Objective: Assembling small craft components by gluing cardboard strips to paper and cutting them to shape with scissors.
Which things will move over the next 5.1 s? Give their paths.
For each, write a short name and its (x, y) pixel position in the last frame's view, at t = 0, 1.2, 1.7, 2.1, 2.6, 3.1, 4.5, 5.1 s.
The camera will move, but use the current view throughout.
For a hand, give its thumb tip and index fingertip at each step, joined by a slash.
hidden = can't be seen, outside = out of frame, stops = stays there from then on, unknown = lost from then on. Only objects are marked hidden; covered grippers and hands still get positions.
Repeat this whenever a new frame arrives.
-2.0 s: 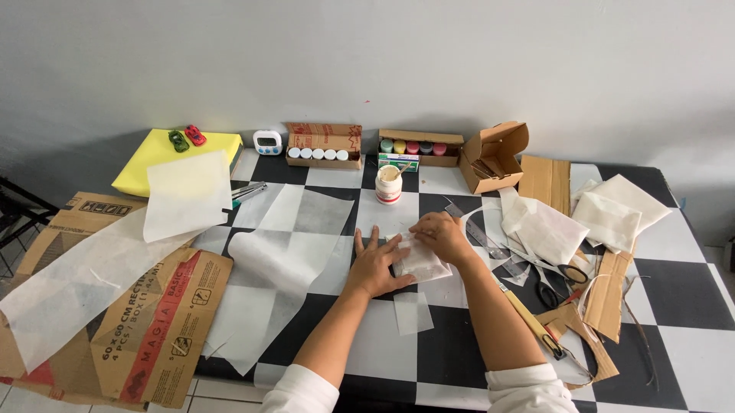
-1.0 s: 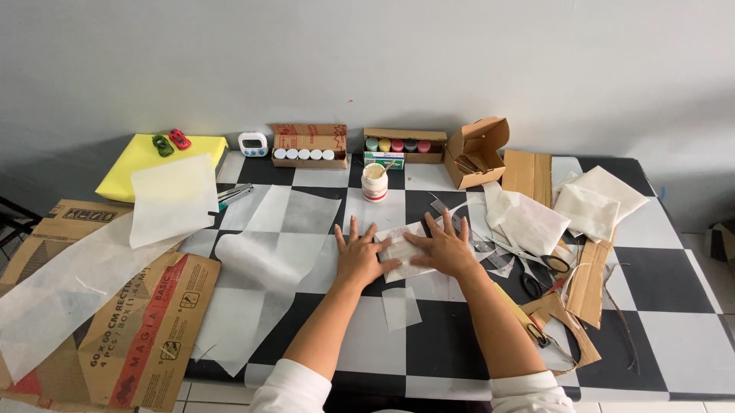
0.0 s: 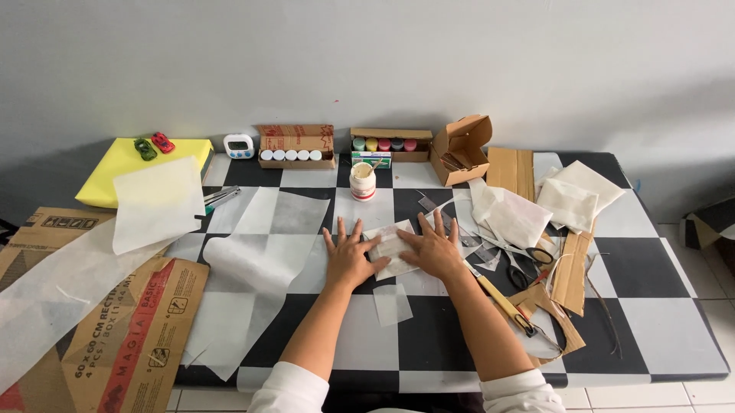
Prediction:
white paper-wrapped square packet: (393, 249) (399, 239) (402, 240) (403, 241) (402, 240) (407, 250) (412, 257) (595, 184)
left hand: (390, 259)/(380, 238) (378, 240)/(376, 236) (380, 244)/(381, 245) (380, 245)/(386, 234) (391, 244)/(390, 244) (394, 247)/(370, 220) (402, 241)/(400, 238) (384, 233)/(378, 223)
right hand: (400, 255)/(398, 233) (415, 248)/(429, 216) (425, 249)/(431, 215) (426, 247)/(429, 230) (422, 245)/(428, 228) (424, 246)/(425, 245) (426, 238)/(433, 221) (590, 202)/(597, 193)

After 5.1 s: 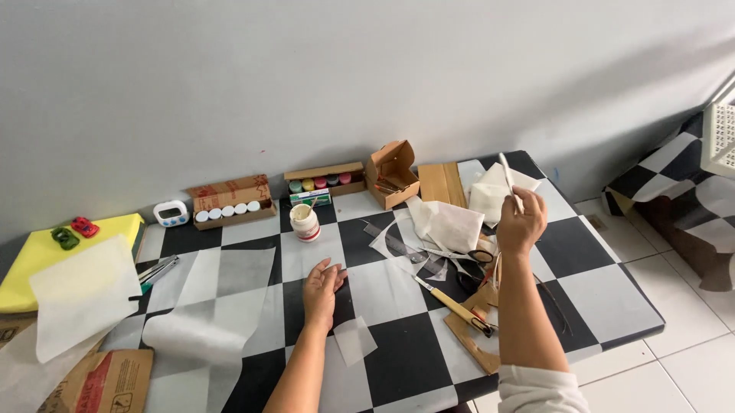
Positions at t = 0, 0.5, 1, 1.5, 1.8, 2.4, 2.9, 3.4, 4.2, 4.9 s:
white paper-wrapped square packet: (509, 181) (512, 200) stops
cardboard square partly wrapped in white paper: (454, 226) (454, 226) (454, 226) (454, 226) (450, 219) (328, 296) (319, 292) (323, 286) (319, 288) (316, 292)
left hand: (334, 269)/(328, 259) (323, 266)/(336, 276) (352, 278)/(347, 269) (349, 291)/(346, 279) (349, 292)/(347, 284) (321, 276)/(309, 256) (345, 302)/(320, 278) (339, 308)/(331, 272) (339, 310)/(320, 265) (338, 310)/(325, 274)
right hand: (510, 198)/(512, 188) (430, 238)/(428, 229) (363, 264)/(338, 263) (453, 238)/(460, 206) (469, 207)/(473, 188) (344, 321)/(349, 313) (394, 269)/(391, 264) (391, 272)/(388, 265) (353, 289)/(356, 283) (349, 297)/(346, 296)

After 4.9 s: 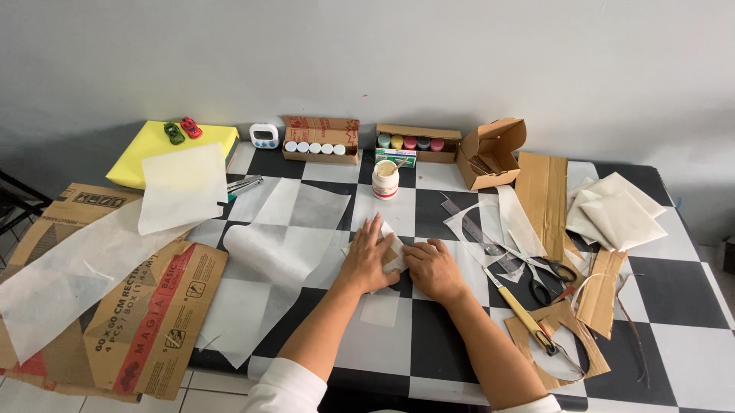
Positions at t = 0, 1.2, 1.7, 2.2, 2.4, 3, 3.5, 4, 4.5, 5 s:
wooden glue spreader stick: (399, 165) (399, 165) (399, 165) (399, 165) (395, 165) (409, 170) (410, 226) (410, 237) (408, 242) (406, 236)
left hand: (396, 274)/(392, 236) (414, 266)/(382, 222) (414, 266)/(383, 227) (395, 254)/(367, 221) (331, 226)/(323, 206) (388, 266)/(375, 224) (393, 266)/(373, 225) stops
right hand: (409, 265)/(406, 263) (425, 271)/(422, 260) (419, 270)/(422, 250) (416, 179)/(430, 162) (398, 163)/(400, 160) (431, 157)/(428, 160) (427, 213)/(426, 213) (427, 237)/(426, 231) (423, 243)/(418, 239) (423, 240)/(417, 231)

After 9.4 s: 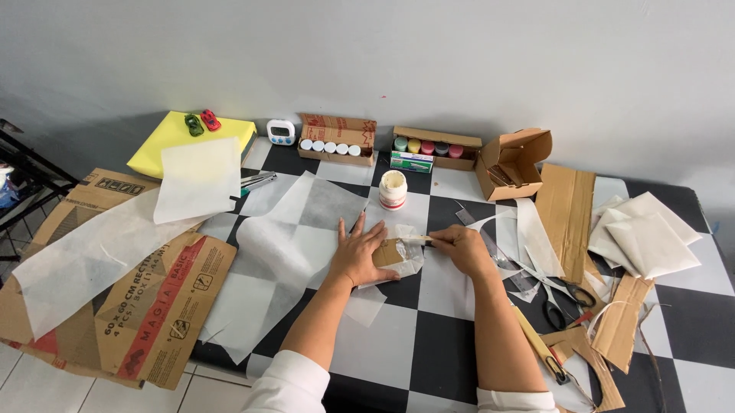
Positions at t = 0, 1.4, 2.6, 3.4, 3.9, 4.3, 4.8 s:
wooden glue spreader stick: (419, 239) (424, 255) (417, 238) (419, 236) (416, 237) (423, 251) (424, 248)

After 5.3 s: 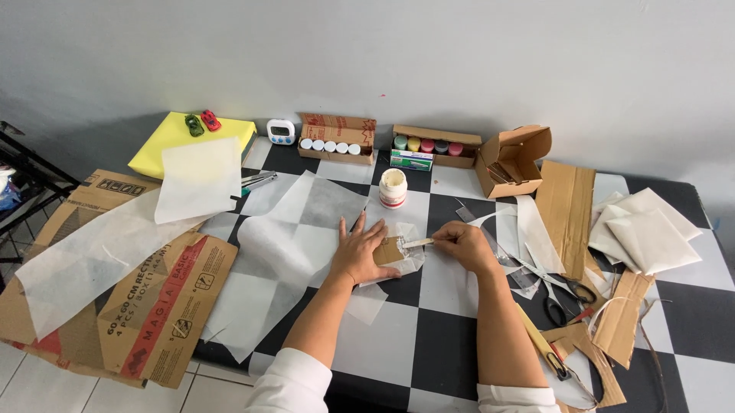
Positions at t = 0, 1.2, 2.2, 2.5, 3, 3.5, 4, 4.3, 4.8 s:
wooden glue spreader stick: (421, 242) (405, 188) stops
clear plastic ruler: (497, 248) (489, 248) (493, 238) (485, 247) (466, 266) (437, 272) (415, 273) (437, 267) (435, 253)
right hand: (435, 244)/(432, 238) (495, 255)/(496, 236) (476, 239)/(488, 224) (478, 242)/(478, 231) (459, 261)/(457, 238) (429, 265)/(424, 242) (412, 269)/(406, 245) (434, 253)/(431, 235) (413, 205)/(414, 185)

